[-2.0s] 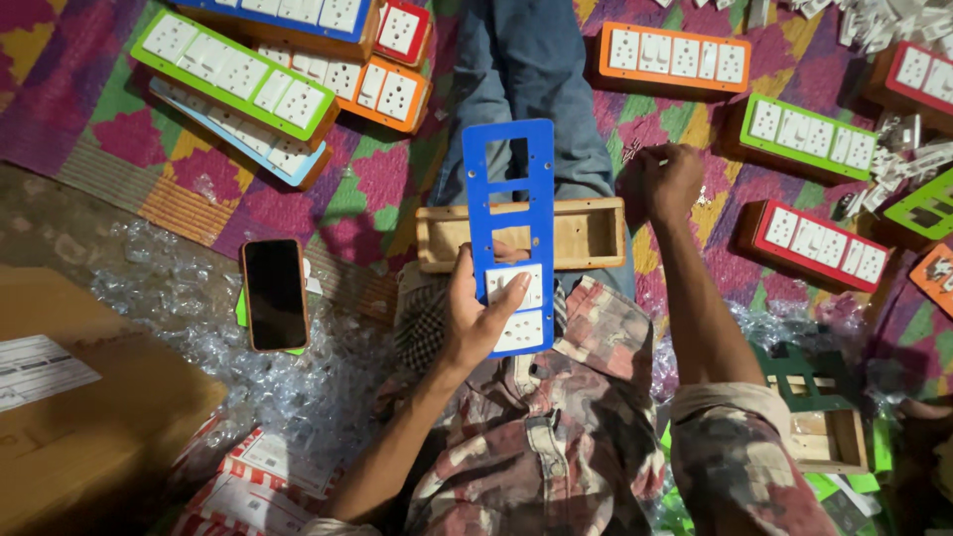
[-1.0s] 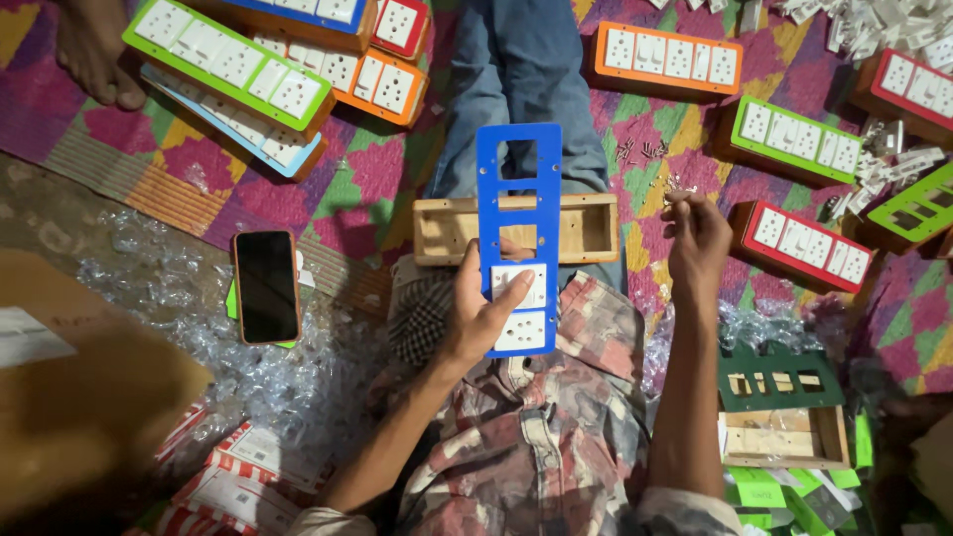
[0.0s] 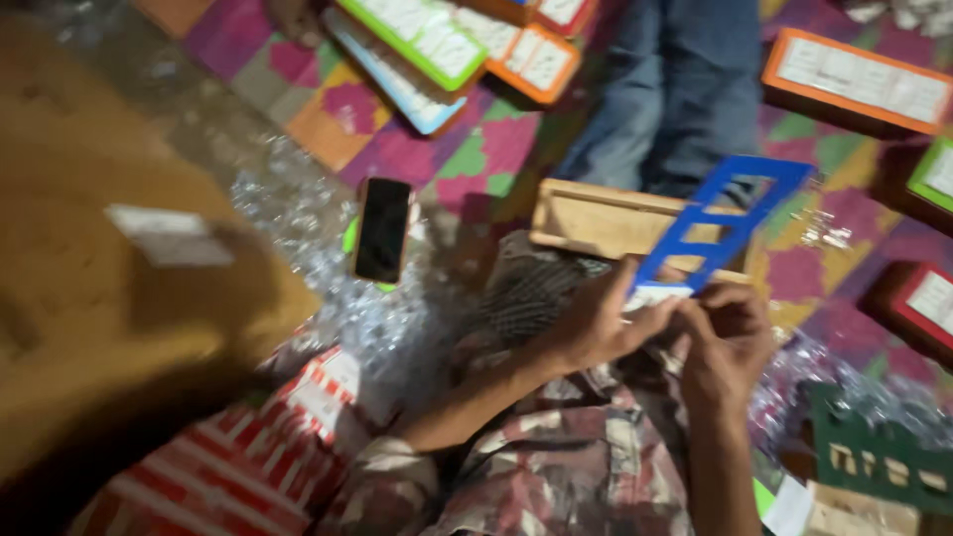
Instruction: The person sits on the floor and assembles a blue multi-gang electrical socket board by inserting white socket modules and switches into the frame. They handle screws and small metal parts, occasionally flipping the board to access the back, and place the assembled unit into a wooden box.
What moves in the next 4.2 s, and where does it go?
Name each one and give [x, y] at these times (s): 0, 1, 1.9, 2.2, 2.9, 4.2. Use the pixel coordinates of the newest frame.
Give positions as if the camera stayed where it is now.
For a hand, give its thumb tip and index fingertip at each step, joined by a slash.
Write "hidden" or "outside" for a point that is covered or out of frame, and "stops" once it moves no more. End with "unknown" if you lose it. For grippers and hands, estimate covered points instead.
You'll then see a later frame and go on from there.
blue socket board faceplate: [712, 238] [677, 242] [648, 245] [607, 223] [644, 293] [626, 232]
left hand: [673, 307]/[664, 274] [658, 297]/[648, 265] [647, 295]/[639, 265] [619, 260]/[608, 228] [657, 363]/[688, 291] [586, 222]/[666, 227]
right hand: [683, 304]/[711, 305] [668, 300]/[681, 269] [661, 299]/[673, 270] [659, 298]/[663, 270] [750, 311]/[725, 299] [784, 228]/[790, 229]

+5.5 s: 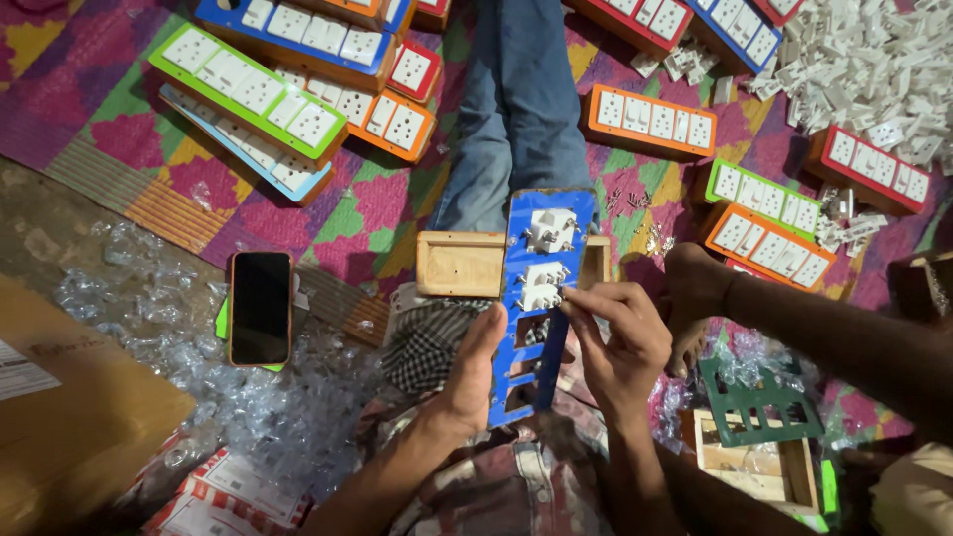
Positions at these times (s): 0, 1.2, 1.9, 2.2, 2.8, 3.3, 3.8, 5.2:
blue socket board faceplate: [535, 307] [538, 315] [542, 319] [544, 320] [547, 323] [544, 323] [503, 279] [525, 175]
left hand: [493, 305]/[549, 312] [489, 309]/[555, 320] [490, 311]/[559, 317] [491, 314]/[558, 314] [498, 319]/[552, 318] [491, 320]/[554, 322] [443, 293]/[518, 301] [475, 178]/[535, 188]
right hand: [565, 306]/[574, 288] [565, 313]/[580, 303] [573, 319]/[582, 303] [574, 321]/[581, 305] [571, 321]/[590, 311] [575, 324]/[587, 310] [547, 286]/[559, 261] [540, 180]/[565, 146]

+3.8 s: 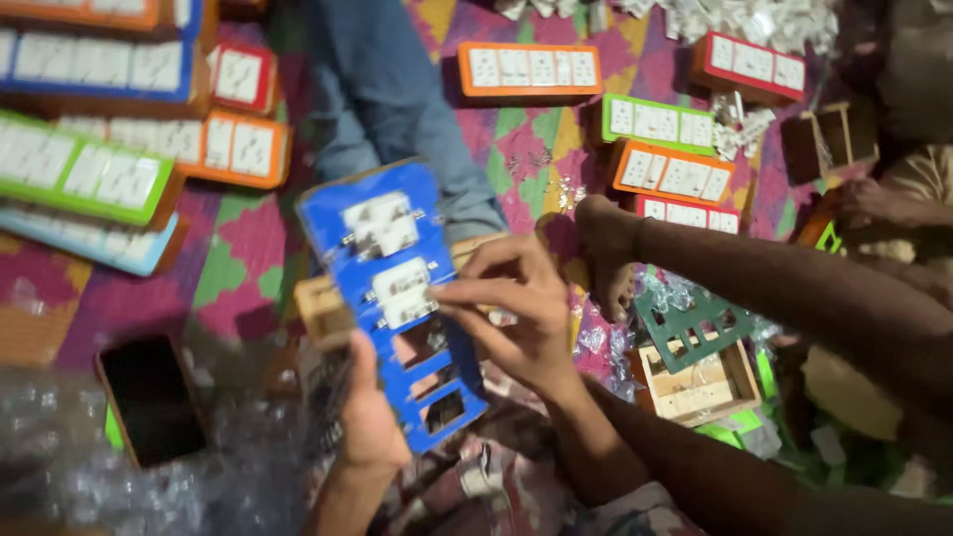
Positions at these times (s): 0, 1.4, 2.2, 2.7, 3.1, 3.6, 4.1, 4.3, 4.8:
blue socket board faceplate: [399, 304] [399, 173] [398, 165] [394, 173] [432, 147] [381, 184] [345, 210] [344, 209] [358, 219]
left hand: [337, 341]/[422, 324] [341, 194]/[416, 183] [340, 194]/[415, 180] [336, 202]/[418, 187] [321, 192]/[373, 139] [380, 180]/[370, 159] [328, 196]/[335, 181] [312, 205]/[326, 189] [327, 231]/[330, 199]
right hand: [442, 307]/[444, 284] [408, 184]/[424, 138] [413, 190]/[425, 159] [413, 192]/[420, 143] [467, 165]/[448, 123] [403, 172]/[372, 134] [408, 89]/[383, 70] [453, 17]/[443, 18] [470, 7]/outside

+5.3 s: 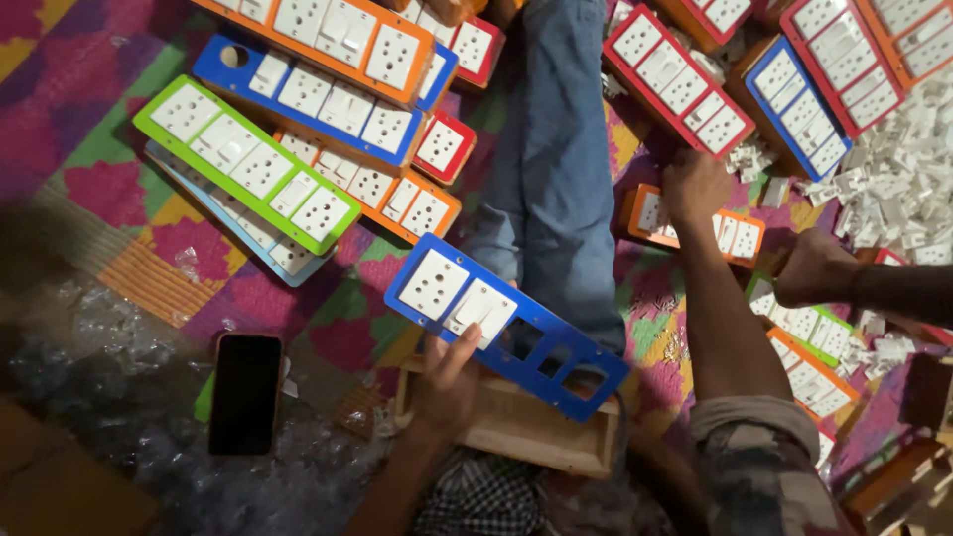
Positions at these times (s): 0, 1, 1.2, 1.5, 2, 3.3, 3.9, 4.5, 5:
blue socket board faceplate: [503, 326] [505, 324] [506, 322] [513, 329] [513, 336] [507, 332] [483, 336] [486, 348] [494, 346]
white socket module: hidden [662, 216] [633, 296] [550, 353] [537, 380] [546, 368] [513, 344] [515, 361] [517, 356]
left hand: [473, 329]/[491, 294] [489, 328]/[496, 299] [492, 331]/[488, 303] [507, 351]/[511, 301] [519, 356]/[516, 311] [494, 348]/[505, 324] [497, 360]/[476, 324] [506, 365]/[470, 303] [506, 359]/[485, 307]
right hand: [676, 163]/[678, 160] [679, 233]/[683, 198] [652, 313]/[651, 275] [577, 348]/[569, 317] [560, 377]/[570, 353] [530, 403]/[549, 402] [589, 373]/[604, 359] [594, 369]/[599, 330] [634, 302]/[650, 297]

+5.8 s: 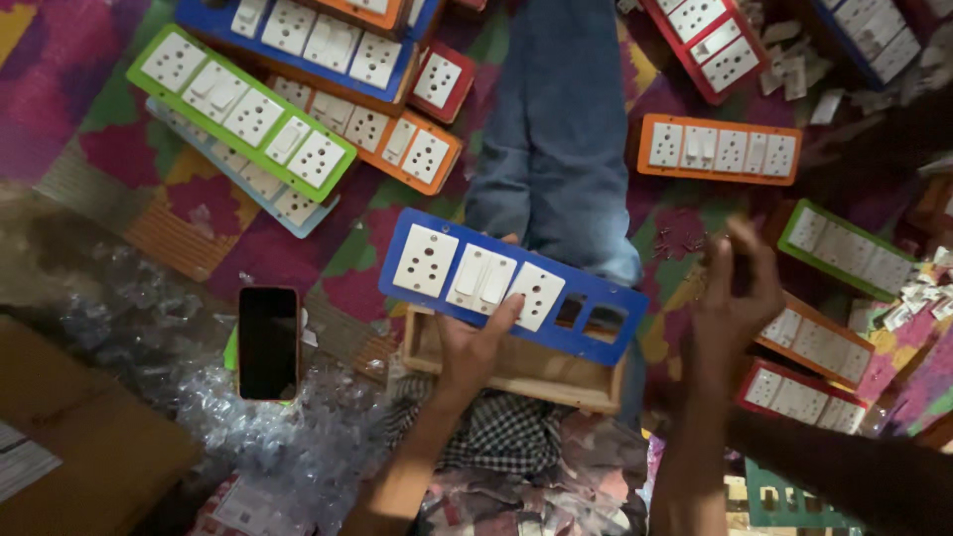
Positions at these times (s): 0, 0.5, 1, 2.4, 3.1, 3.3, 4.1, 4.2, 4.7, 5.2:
blue socket board faceplate: [512, 287] [513, 290] [515, 297] [525, 359] [514, 368] [513, 367] [506, 347] [501, 345] [481, 305] [509, 327]
white socket module: [533, 296] [537, 301] [543, 307] [583, 340] [564, 352] [562, 356] [554, 361] [552, 358] [513, 315] [519, 330]
left hand: [520, 300]/[508, 252] [528, 310]/[507, 256] [533, 315]/[504, 253] [565, 363]/[535, 306] [570, 374]/[537, 320] [568, 377]/[539, 319] [546, 365]/[528, 305] [548, 368]/[534, 307] [495, 333]/[480, 281] [506, 376]/[515, 301]
right hand: [715, 249]/[722, 240] [561, 319]/[558, 310] [591, 313]/[590, 304] [598, 333]/[600, 328] [594, 347]/[598, 335] [589, 350]/[596, 338] [565, 349]/[589, 336] [561, 346]/[587, 332] [625, 282]/[606, 294] [643, 284]/[621, 298]

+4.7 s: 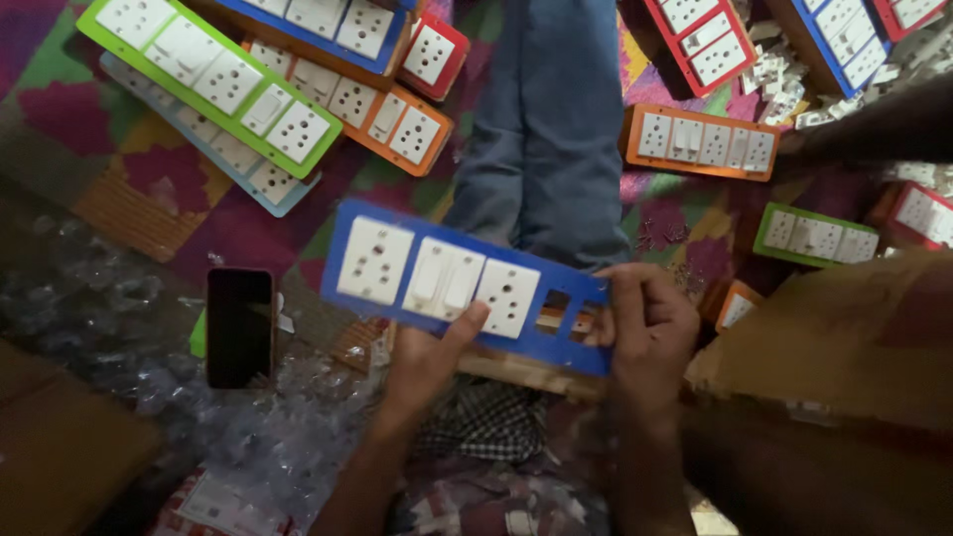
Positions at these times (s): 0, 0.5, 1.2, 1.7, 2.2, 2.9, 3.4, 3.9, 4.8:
blue socket board faceplate: [474, 289] [503, 312] [270, 245] [407, 260] [454, 271] [507, 259] [519, 274] [538, 308] [546, 351]
white socket module: [506, 299] [514, 315] [313, 288] [428, 289] [462, 282] [509, 271] [520, 283] [538, 320] [546, 351]
left hand: [488, 317]/[471, 264] [501, 361]/[515, 284] [279, 319]/[315, 242] [395, 338]/[438, 267] [414, 302]/[481, 260] [461, 289]/[510, 277] [468, 296]/[523, 286] [483, 328]/[542, 324] [496, 354]/[561, 362]
right hand: [619, 268]/[599, 280] [637, 270]/[614, 284] [668, 240]/[690, 237] [668, 257]/[678, 263] [703, 248]/[701, 258] [546, 283]/[554, 265] [551, 286]/[558, 272] [572, 323]/[587, 315] [575, 392]/[599, 370]

